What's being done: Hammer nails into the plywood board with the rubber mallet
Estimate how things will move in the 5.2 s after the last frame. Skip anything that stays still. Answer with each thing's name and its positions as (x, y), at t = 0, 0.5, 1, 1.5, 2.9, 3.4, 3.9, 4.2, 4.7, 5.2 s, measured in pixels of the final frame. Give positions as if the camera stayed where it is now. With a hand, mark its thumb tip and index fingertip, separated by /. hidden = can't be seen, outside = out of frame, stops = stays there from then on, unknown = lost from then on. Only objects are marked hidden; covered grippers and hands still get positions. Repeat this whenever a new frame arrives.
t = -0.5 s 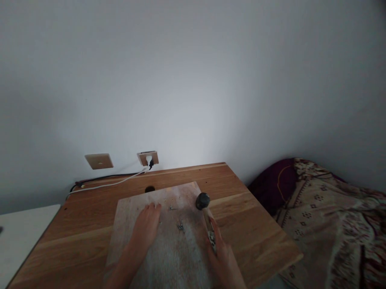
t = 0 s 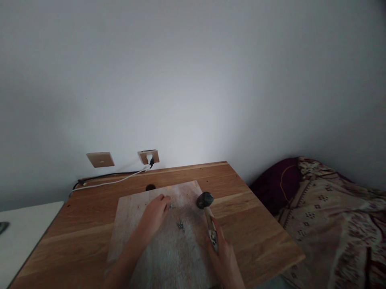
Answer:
rubber mallet with white handle: (212, 229) (212, 229) (212, 230) (211, 231) (212, 230) (206, 225) (200, 219) (206, 224) stops
left hand: (164, 205)/(171, 203) (156, 222)/(164, 221) (169, 210)/(176, 209) (183, 198)/(189, 195) (186, 195)/(189, 190) (187, 196)/(190, 190) (185, 197)/(190, 188) (173, 205)/(176, 200) (173, 202)/(176, 203) (179, 198)/(182, 201)
right hand: (210, 234)/(211, 217) (211, 235)/(211, 218) (211, 235)/(211, 218) (210, 232)/(207, 222) (208, 229)/(206, 226) unknown

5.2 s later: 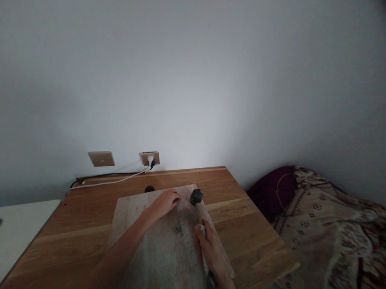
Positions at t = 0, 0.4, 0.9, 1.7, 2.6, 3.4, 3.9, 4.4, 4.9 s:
rubber mallet with white handle: (202, 228) (202, 228) (190, 226) (193, 229) (195, 236) (185, 227) (198, 227) (197, 230) (190, 231)
left hand: (178, 201)/(180, 204) (177, 199)/(183, 197) (173, 201)/(181, 191) (175, 218)/(177, 219) (169, 202)/(174, 203) (166, 205)/(169, 199) (179, 227)/(183, 233) (164, 201)/(168, 200) (163, 203)/(167, 203)
right hand: (197, 224)/(198, 220) (196, 225)/(196, 221) (183, 222)/(182, 224) (187, 227)/(186, 226) (190, 234)/(190, 229) (177, 223)/(177, 228) (191, 223)/(191, 227) (191, 227)/(190, 226) (184, 228)/(183, 226)

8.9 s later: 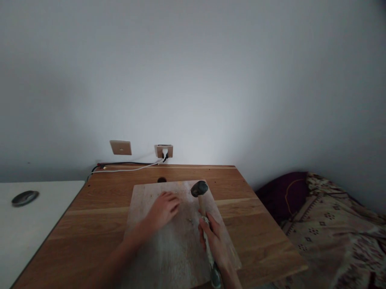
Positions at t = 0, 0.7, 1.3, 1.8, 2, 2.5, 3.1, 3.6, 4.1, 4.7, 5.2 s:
rubber mallet with white handle: (206, 222) (176, 219) (169, 221) (206, 220) (212, 223) (185, 224) (165, 222) (186, 221) (207, 225) (168, 228) (149, 227)
left hand: (175, 205)/(180, 205) (162, 195)/(167, 189) (160, 198)/(164, 182) (192, 223)/(195, 221) (188, 218)/(189, 220) (157, 195)/(160, 195) (155, 196)/(159, 184) (171, 207)/(176, 206) (181, 213)/(185, 213) (150, 197)/(153, 195) (149, 198)/(153, 187)
right hand: (200, 217)/(200, 227) (174, 214)/(174, 219) (166, 217)/(166, 219) (204, 215)/(202, 217) (210, 214)/(208, 217) (183, 218)/(182, 214) (165, 217)/(163, 219) (183, 215)/(181, 218) (202, 218)/(200, 224) (171, 222)/(169, 218) (157, 219)/(156, 221)

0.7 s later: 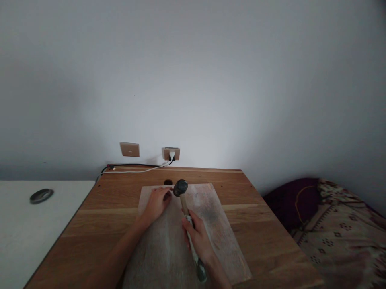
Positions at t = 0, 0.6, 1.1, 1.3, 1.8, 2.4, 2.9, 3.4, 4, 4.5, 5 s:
rubber mallet with white handle: (189, 221) (182, 223) (218, 224) (225, 227) (198, 226) (180, 223) (199, 223) (219, 229) (181, 230) (164, 228) (173, 234)
left hand: (169, 197)/(173, 192) (166, 200)/(171, 185) (198, 227)/(202, 225) (195, 221)/(196, 224) (164, 198)/(167, 197) (162, 198)/(166, 186) (177, 210)/(183, 208) (188, 216)/(191, 216) (156, 198)/(160, 197) (156, 200)/(159, 189) (149, 190)/(152, 188)
right hand: (182, 217)/(181, 222) (174, 220)/(173, 221) (212, 219)/(210, 221) (218, 218)/(216, 222) (191, 222)/(189, 217) (172, 219)/(170, 222) (191, 218)/(188, 221) (210, 222)/(208, 229) (179, 225)/(176, 221) (165, 221)/(163, 223) (175, 226)/(174, 224)

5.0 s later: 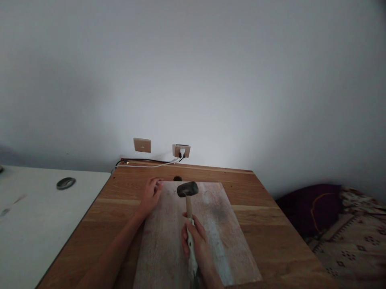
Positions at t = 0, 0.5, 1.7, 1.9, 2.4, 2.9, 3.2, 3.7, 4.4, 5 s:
rubber mallet with white handle: (191, 225) (212, 228) stops
plywood board: (191, 228) (191, 228) (233, 219) (205, 218) (195, 220) stops
bunch of small nails: (186, 195) (186, 195) (186, 195) (186, 195) (186, 195) (186, 195) (186, 195) (186, 195) (191, 186) (194, 186)
left hand: (160, 185)/(162, 183) (159, 205)/(158, 197) (208, 226)/(208, 214) (171, 229)/(176, 221) (176, 211)/(175, 200) (172, 190)/(176, 184) (173, 185)/(176, 186) (179, 186)/(178, 186) (181, 182)/(180, 186) (182, 180)/(181, 186)
right hand: (186, 221)/(183, 219) (214, 233)/(212, 234) (292, 254)/(277, 239) (260, 245)/(258, 232) (196, 232)/(191, 225) (220, 202)/(217, 201) (214, 186)/(214, 187) (207, 185)/(210, 190) (199, 183)/(204, 189) (204, 178)/(203, 181)

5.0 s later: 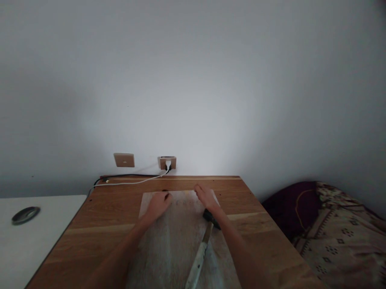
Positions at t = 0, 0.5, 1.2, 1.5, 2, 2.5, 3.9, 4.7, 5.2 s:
rubber mallet with white handle: (203, 245) (203, 245) (203, 245) (203, 245) (203, 245) (203, 245) (203, 245) (189, 250) (121, 239)
plywood board: (183, 238) (183, 238) (183, 238) (183, 238) (183, 238) (180, 240) (124, 240) (171, 247) (171, 247)
bunch of small nails: (181, 201) (180, 200) (176, 213) (173, 216) (170, 221) (166, 226) stops
left hand: (170, 195)/(168, 202) (175, 204)/(177, 202) (176, 203)/(187, 204) (182, 207)/(190, 203) (187, 220)/(187, 212) unknown
right hand: (192, 190)/(191, 193) (185, 195)/(185, 198) (173, 211)/(170, 211) (174, 220)/(169, 208) (223, 241)/(221, 228) (224, 254)/(226, 240) (167, 261)/(165, 242) (220, 256)/(216, 244) (172, 240)/(166, 239)

